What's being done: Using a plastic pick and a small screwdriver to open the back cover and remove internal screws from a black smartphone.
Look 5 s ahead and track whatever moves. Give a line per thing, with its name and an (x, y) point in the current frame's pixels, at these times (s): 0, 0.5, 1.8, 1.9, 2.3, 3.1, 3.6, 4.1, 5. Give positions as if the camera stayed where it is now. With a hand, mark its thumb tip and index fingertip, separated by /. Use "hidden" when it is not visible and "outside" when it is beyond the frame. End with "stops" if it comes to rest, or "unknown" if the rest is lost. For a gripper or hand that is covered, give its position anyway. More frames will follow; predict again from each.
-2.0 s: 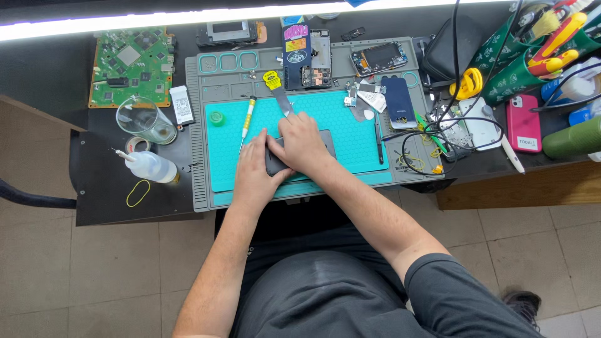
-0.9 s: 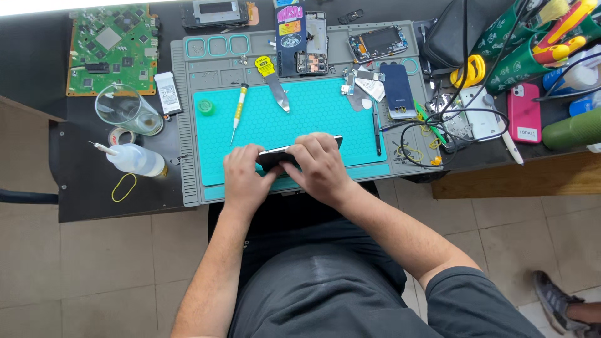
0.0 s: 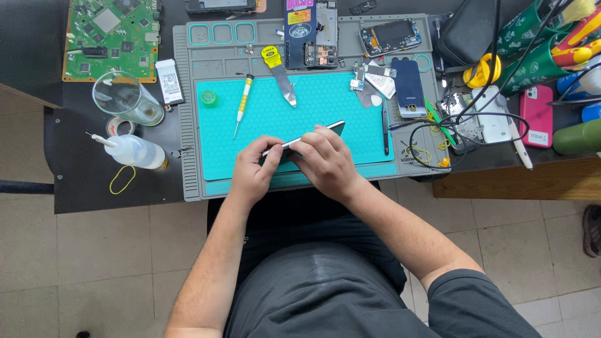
black smartphone: (302, 146) (304, 144) (287, 139) (287, 145) (290, 151) (301, 172) (303, 172) (303, 172) (309, 178)
dark gray phone back cover: (302, 147) (304, 145) (287, 139) (287, 145) (290, 151) (301, 172) (303, 172) (303, 172) (309, 178)
small white plastic pick: (376, 100) (376, 100) hidden hidden (376, 108) (319, 139) (318, 138) (319, 136) hidden
left hand: (279, 146)/(286, 145) (274, 140)/(286, 140) (281, 129)/(279, 119) (280, 133)/(280, 121) (284, 141)/(285, 128) (302, 150)/(294, 142) (303, 148)/(293, 145) (303, 148)/(290, 145) (315, 158)/(299, 154)
right hand: (289, 153)/(291, 145) (289, 149)/(291, 143) (370, 109)/(375, 96) (371, 109)/(374, 99) (377, 113)/(381, 104) (321, 138)/(321, 144) (323, 132)/(328, 155) (324, 130)/(327, 153) (325, 123)/(328, 146)

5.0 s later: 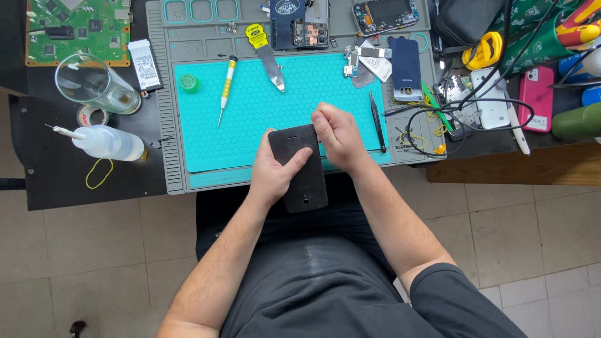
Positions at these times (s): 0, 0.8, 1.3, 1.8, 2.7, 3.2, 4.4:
black smartphone: (300, 169) (296, 190) (299, 192) (297, 194) (288, 160) (292, 146) (310, 160)
dark gray phone back cover: (300, 169) (296, 190) (299, 192) (297, 194) (288, 160) (292, 146) (309, 157)
small white plastic pick: hidden hidden hidden hidden (311, 110) (334, 114) hidden
left hand: (306, 148)/(288, 144) (312, 176)/(294, 166) (319, 188)/(303, 171) (319, 189)/(303, 171) (316, 155)/(300, 128) (319, 131)/(301, 107) (346, 178)/(334, 159)
right hand: (315, 111)/(319, 135) (321, 146)/(333, 161) (319, 155)/(326, 168) (314, 151)/(318, 162) (311, 108)/(320, 126) (340, 106)/(337, 130) (353, 125)/(350, 145)

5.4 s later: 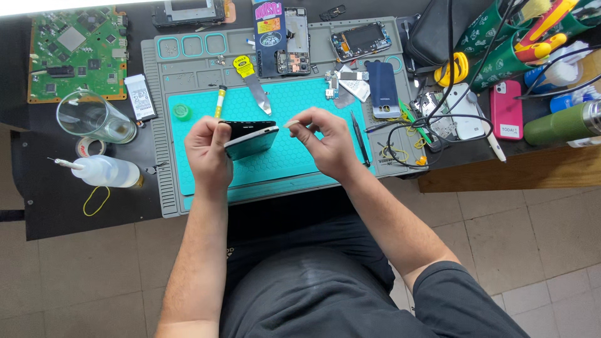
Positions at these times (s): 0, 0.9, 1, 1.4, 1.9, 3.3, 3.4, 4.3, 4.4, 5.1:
black smartphone: (249, 146) (245, 139) (245, 140) (248, 145) (248, 149) (263, 186) stops
dark gray phone back cover: (246, 128) (241, 120) (241, 121) (244, 131) (244, 138) (259, 170) (258, 171) (263, 173) stops
small white plastic pick: (289, 124) hidden hidden hidden hidden hidden hidden (295, 146) (295, 151) (292, 186)
left hand: (221, 123)/(224, 136) (214, 115)/(220, 132) (214, 117)/(220, 133) (220, 126)/(223, 140) (222, 133)/(226, 145) (249, 182)/(265, 187) (250, 182)/(265, 187) (257, 198)/(270, 196) (256, 198)/(269, 195) (261, 201)/(273, 197)
right hand: (291, 124)/(288, 128) (276, 122)/(272, 129) (277, 125)/(276, 132) (279, 132)/(278, 139) (280, 137)/(278, 143) (280, 155)/(280, 156) (281, 154)/(281, 155) (300, 150)/(294, 145) (304, 158)/(305, 162) (296, 191)/(307, 197)

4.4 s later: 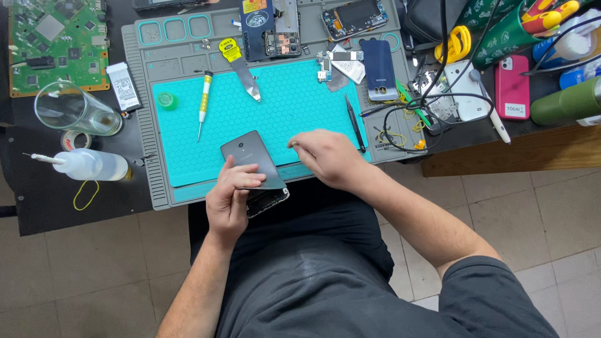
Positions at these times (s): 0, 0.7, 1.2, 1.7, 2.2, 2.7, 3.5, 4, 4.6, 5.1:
black smartphone: (256, 177) (256, 177) (257, 181) (249, 154) (248, 155) (247, 156) (247, 157) (245, 157) (235, 160) (239, 163)
dark gray phone back cover: (252, 162) (252, 164) (255, 168) (242, 140) (240, 138) (240, 138) (237, 139) (233, 138) (203, 134) (221, 139)
small white plastic pick: (286, 139) (284, 176) (280, 166) (272, 134) (272, 139) (269, 136) (261, 127) (256, 122) (249, 118) hidden
left hand: (245, 189)/(260, 186) (250, 193)/(264, 188) (248, 197)/(264, 192) (237, 166)/(251, 154) (234, 164)/(249, 151) (232, 163)/(249, 151) (232, 161)/(250, 157) (216, 153)/(242, 154) (164, 144)/(200, 129) (188, 156)/(216, 153)
right hand: (295, 147)/(296, 150) (288, 181)/(299, 187) (277, 167)/(290, 178) (274, 136)/(279, 143) (275, 139)/(283, 143) (271, 137)/(278, 142) (257, 124)/(265, 133) (253, 113)/(257, 124) (249, 110)/(256, 117) (261, 178)/(266, 179)

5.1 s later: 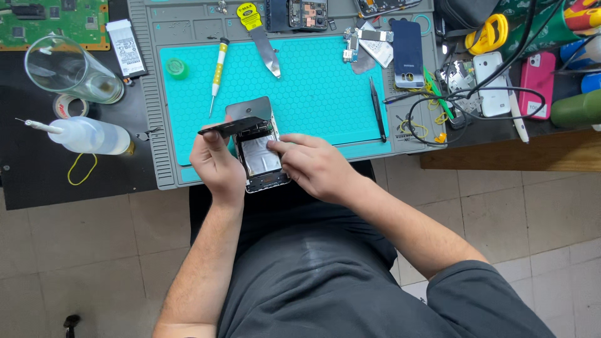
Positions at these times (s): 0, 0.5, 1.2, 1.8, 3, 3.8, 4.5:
black smartphone: (258, 146) (258, 146) (257, 147) (257, 147) (262, 135) (264, 139) (271, 152)
dark gray phone back cover: (240, 118) (223, 122) (257, 146) (257, 147) (262, 135) (265, 138) (271, 152)
small white plastic pick: hidden hidden hidden hidden (292, 106) (295, 111) (312, 117)
left hand: (206, 135)/(233, 133) (173, 137)/(201, 130) (246, 179)/(239, 150) (256, 167)/(234, 131) (283, 155)/(246, 128) (284, 156)/(249, 131) (284, 177)/(262, 135)
right hand: (281, 165)/(285, 165) (281, 170)/(286, 168) (283, 170)/(287, 169) (304, 170)/(300, 171) (294, 103)/(291, 102) (294, 107)/(293, 107) (314, 111)/(307, 104)

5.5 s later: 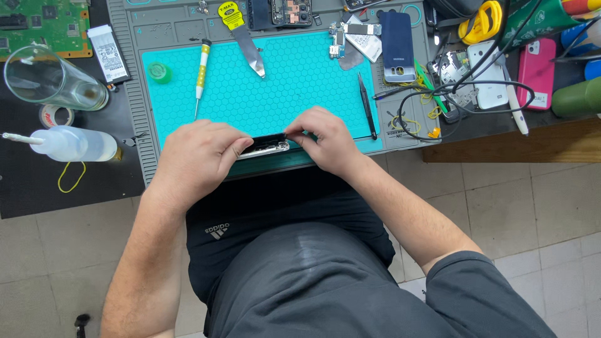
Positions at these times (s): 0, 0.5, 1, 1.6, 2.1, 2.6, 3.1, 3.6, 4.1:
black smartphone: (246, 152) (236, 166) (231, 175) (231, 175) (230, 178) (226, 165) (229, 161) (268, 132) (269, 131)
dark gray phone back cover: (246, 143) (235, 150) (224, 141) (254, 97) (264, 110) (264, 110) (270, 107) (310, 68) (310, 68)
small white plastic pick: hidden hidden hidden hidden hidden hidden hidden (331, 95) (315, 100)
left hand: (246, 138)/(246, 147) (231, 159)/(236, 155) (225, 159)/(224, 138) (232, 75)/(241, 79) (223, 200)/(214, 154) (227, 196)/(199, 154) (230, 192)/(203, 148) (264, 160)/(249, 114) (268, 160)/(251, 115)
right hand: (289, 133)/(287, 134) (277, 138)/(280, 145) (275, 139)/(278, 141) (304, 139)/(302, 134) (305, 142)/(302, 139) (344, 79)/(337, 94) (297, 126)/(284, 80) (309, 102)/(311, 78) (315, 101)/(308, 88)

